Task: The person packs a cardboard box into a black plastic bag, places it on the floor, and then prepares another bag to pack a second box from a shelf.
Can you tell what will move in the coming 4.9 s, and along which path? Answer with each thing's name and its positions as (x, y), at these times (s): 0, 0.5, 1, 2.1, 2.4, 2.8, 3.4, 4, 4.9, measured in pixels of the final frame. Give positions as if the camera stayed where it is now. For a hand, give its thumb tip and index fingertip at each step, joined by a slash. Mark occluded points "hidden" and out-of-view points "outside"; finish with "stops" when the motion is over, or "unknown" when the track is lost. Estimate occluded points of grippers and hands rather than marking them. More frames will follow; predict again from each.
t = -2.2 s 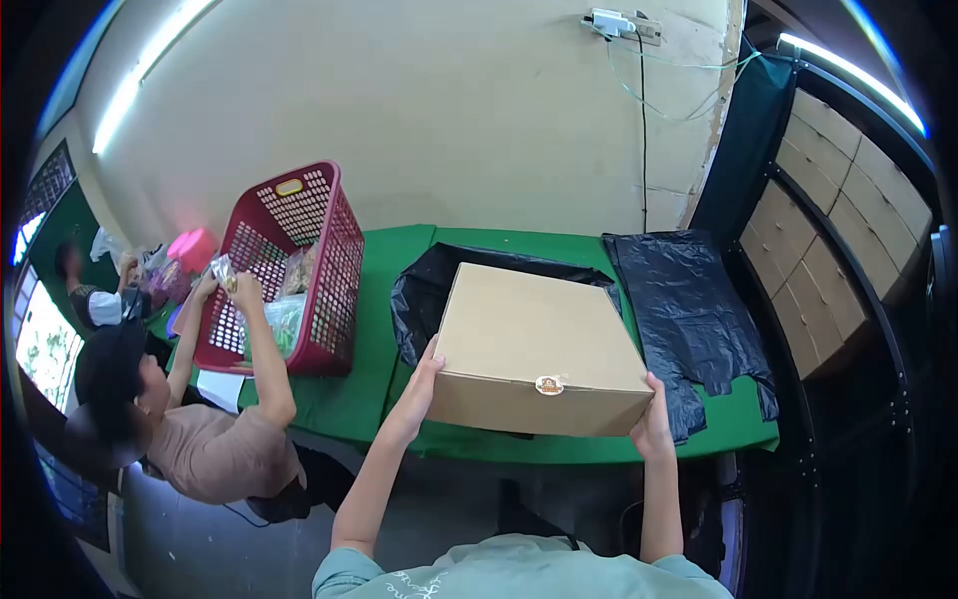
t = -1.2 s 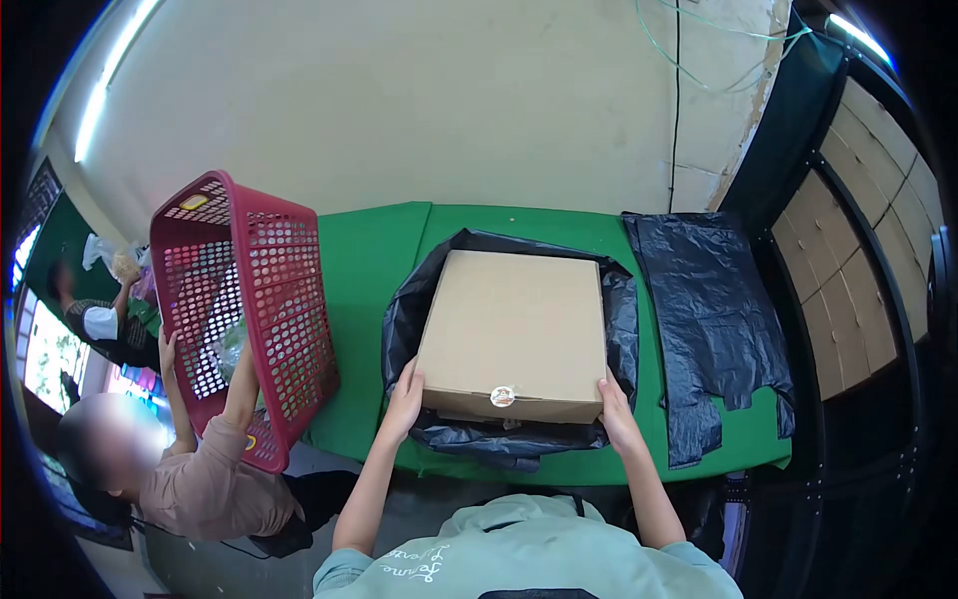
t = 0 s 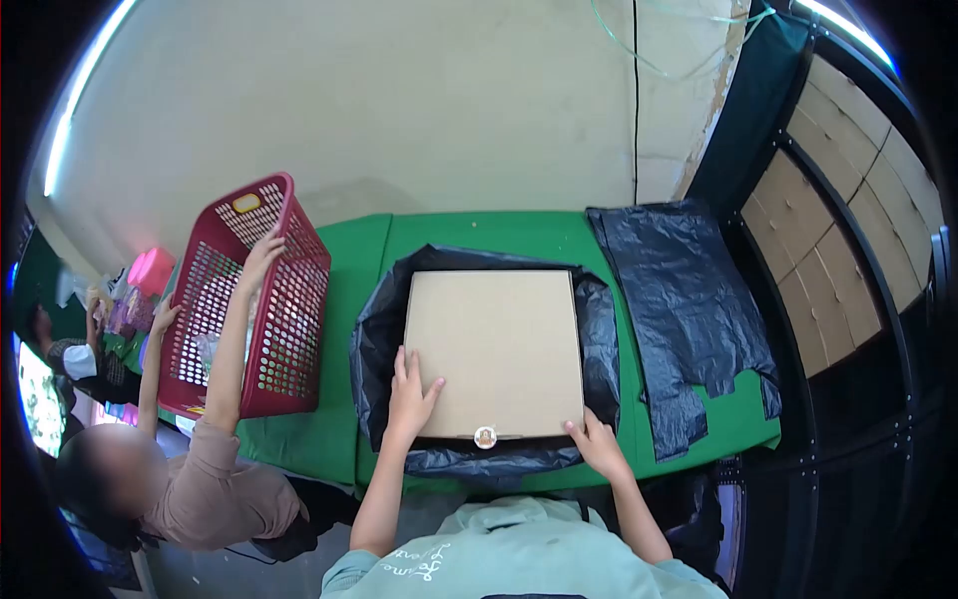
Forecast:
cardboard box with round sticker: (910, 177) (910, 177) (910, 177) (910, 177) (910, 177) (902, 176) (920, 205) (840, 286) (557, 326)
left hand: (441, 381)/(412, 351) (462, 403)/(434, 374) (460, 405)/(432, 376) (571, 345)/(561, 327) (732, 324)/(733, 311) (730, 325)/(729, 316) (750, 334)/(749, 323) (799, 266)/(806, 266) (442, 391)/(453, 378)
right hand: (569, 423)/(579, 408) (531, 405)/(554, 368) (526, 407)/(548, 377) (860, 333)/(866, 316) unknown

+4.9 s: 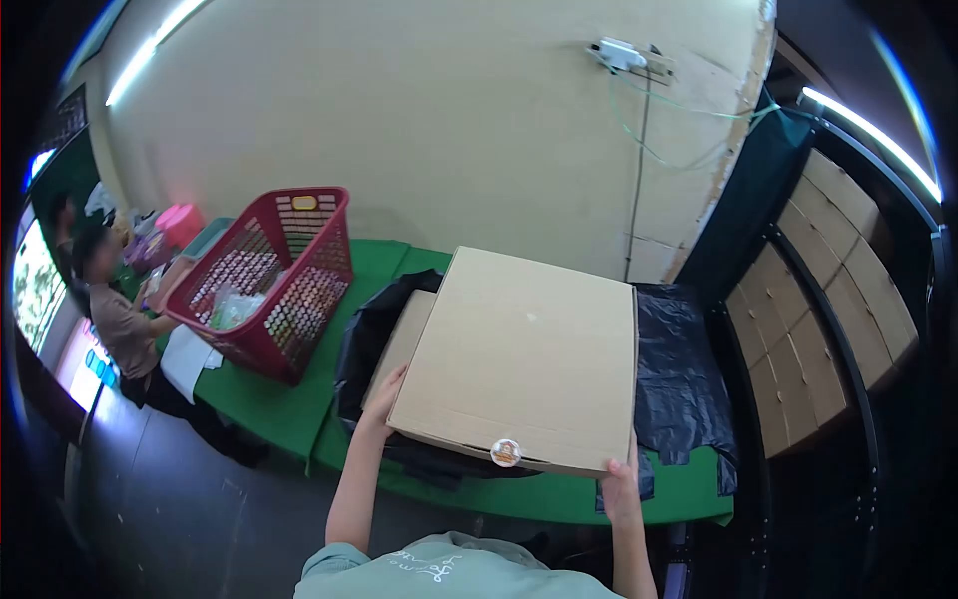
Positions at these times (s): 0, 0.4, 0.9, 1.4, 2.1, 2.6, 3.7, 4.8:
cardboard box with round sticker: (524, 359) (452, 353) (452, 351) (454, 353) (451, 351) (454, 349) (452, 350) (455, 334)
black plastic bag: (367, 352) (367, 352) (367, 352) (367, 352) (367, 352) (367, 352) (367, 352) (452, 453)
left hand: (412, 368)/(424, 365) (363, 340)/(378, 335) (358, 340)/(372, 331) (360, 376)/(364, 370) (361, 379)/(368, 378) (361, 377)/(364, 374) (411, 399)/(408, 376) (345, 393)/(355, 398)
right hand: (615, 463)/(622, 420) (531, 420)/(543, 397) (525, 422)/(533, 404) (545, 418)/(535, 404) (546, 417)/(534, 403) (550, 415)/(533, 405) (519, 415)/(531, 393) (604, 400)/(568, 391)

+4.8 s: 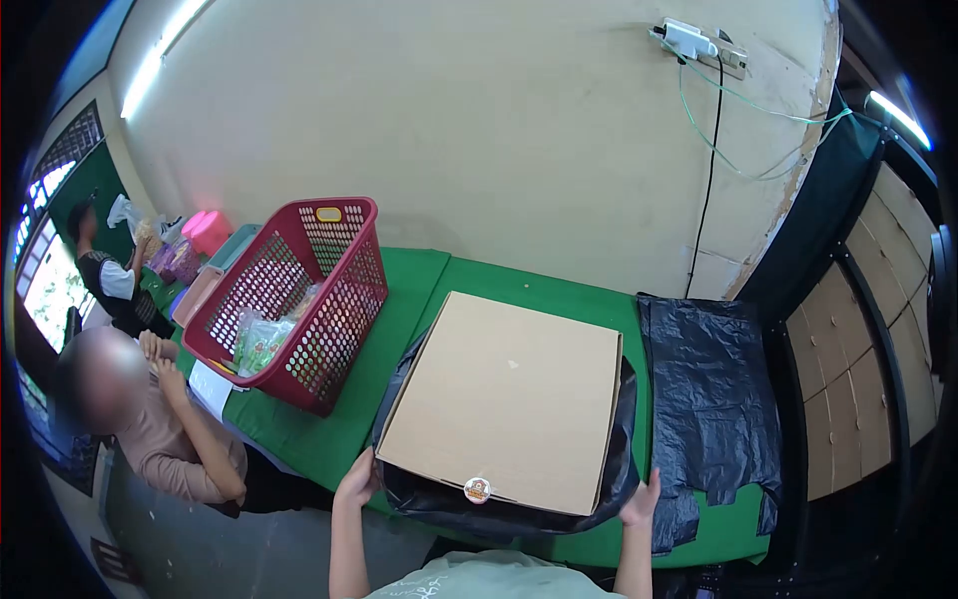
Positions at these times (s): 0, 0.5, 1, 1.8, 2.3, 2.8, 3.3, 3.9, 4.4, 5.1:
black plastic bag: (494, 515) (488, 527) (487, 527) (488, 532) (484, 532) (483, 535) (479, 531) (484, 525) (496, 519) (512, 497)
left hand: (376, 447)/(388, 449) (378, 471)/(390, 466) (390, 473)/(377, 459) (393, 505)/(387, 490) (363, 488)/(362, 485) (389, 408)/(401, 411) (391, 345)/(390, 348) (359, 342)/(361, 328) (350, 332)/(346, 322) (297, 355)/(309, 354)
right hand: (663, 466)/(625, 453) (633, 495)/(601, 491) (624, 501)/(607, 488) (611, 537)/(604, 526) (620, 524)/(626, 527) (632, 408)/(620, 407) (628, 372)/(629, 359) (667, 381)/(669, 368) (694, 364)/(696, 371) (789, 332)/(775, 331)

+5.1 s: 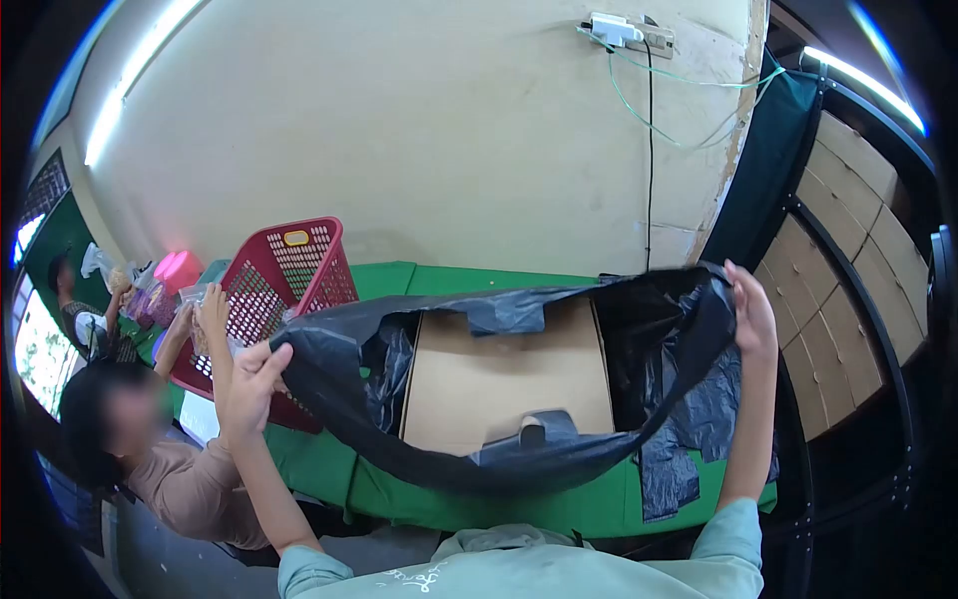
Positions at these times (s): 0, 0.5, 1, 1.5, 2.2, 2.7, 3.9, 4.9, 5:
cardboard box with round sticker: (900, 252) (900, 252) (900, 252) (900, 252) (900, 252) (900, 252) (895, 266) (854, 388) (838, 379)
left hand: (286, 349)/(297, 347) (277, 325)/(282, 304) (295, 412)/(313, 392) (445, 492)/(430, 476) (452, 544)/(410, 501) (650, 542)/(655, 505) (830, 417)/(837, 394) (795, 416)/(803, 402) (771, 433)/(779, 414)
right hand: (732, 265)/(719, 267) (741, 292)/(728, 262) (768, 357)/(778, 331) (570, 504)/(588, 478) (620, 537)/(671, 493) (732, 542)/(765, 512) unknown

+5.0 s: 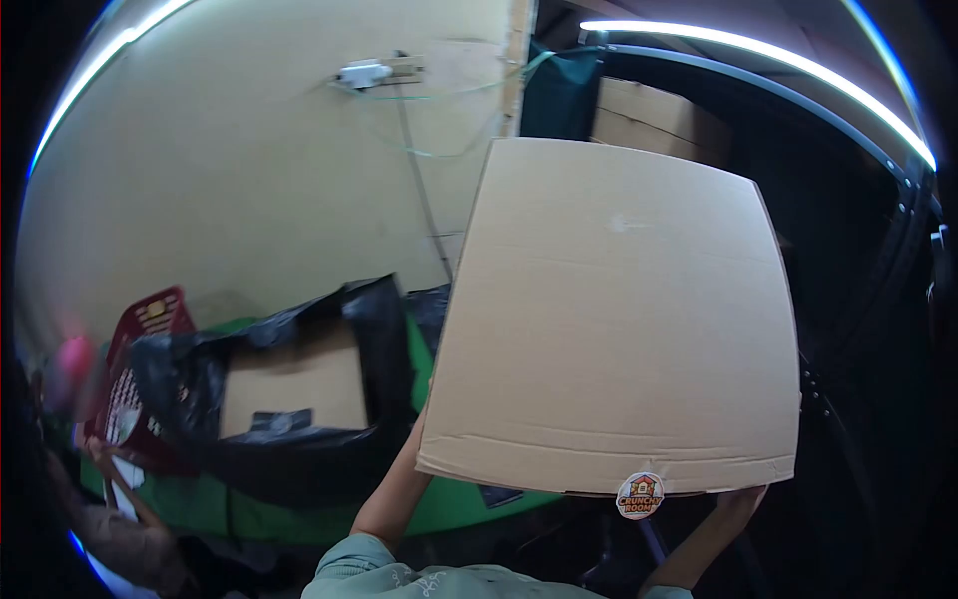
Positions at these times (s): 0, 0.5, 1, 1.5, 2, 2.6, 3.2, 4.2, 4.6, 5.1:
cardboard box with round sticker: (617, 317) (239, 415) (276, 435) (258, 385) (265, 367) (261, 371) stops
black plastic bag: (284, 461) (284, 461) (284, 461) (284, 461) (246, 469) (252, 476) (254, 474) (275, 481) (233, 463) (202, 447)
left hand: (434, 375)/(461, 359) (139, 520)/(148, 498) (156, 489)/(187, 478) (157, 422)/(176, 438) (257, 490)/(253, 472) (257, 495)/(251, 485) (211, 484)/(201, 479) (165, 361)/(166, 359) (144, 321)/(157, 315) (120, 400)/(146, 390)
right hand: (749, 495)/(763, 431) (308, 548)/(345, 431) (348, 479)/(371, 433) (287, 417)/(316, 373) (307, 389)/(330, 360) (309, 406)/(334, 366) (350, 491)/(356, 480) (310, 276)/(312, 274) (275, 251)/(285, 246) (297, 349)/(338, 287)

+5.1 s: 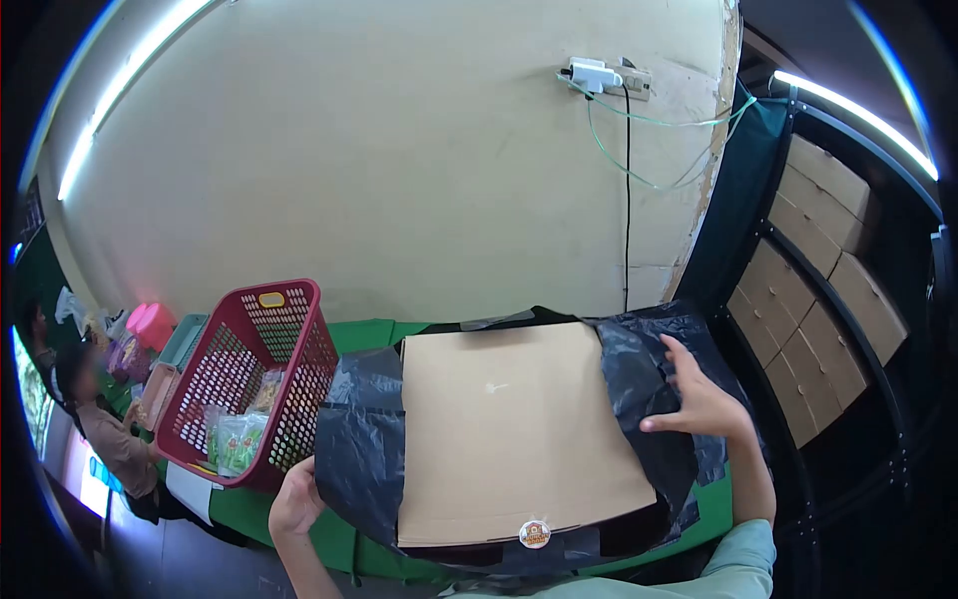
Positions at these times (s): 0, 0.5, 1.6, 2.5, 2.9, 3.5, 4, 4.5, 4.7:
cardboard box with round sticker: (516, 434) (516, 434) (539, 496) outside outside outside outside stops
black plastic bag: (516, 559) (557, 557) outside outside outside outside outside stops
left hand: (300, 480)/(333, 451) (289, 431)/(300, 426) (322, 470)/(339, 453) outside outside outside outside outside outside
right hand: (642, 426)/(668, 352) (718, 355)/(713, 364) (766, 446)/(738, 450) unknown

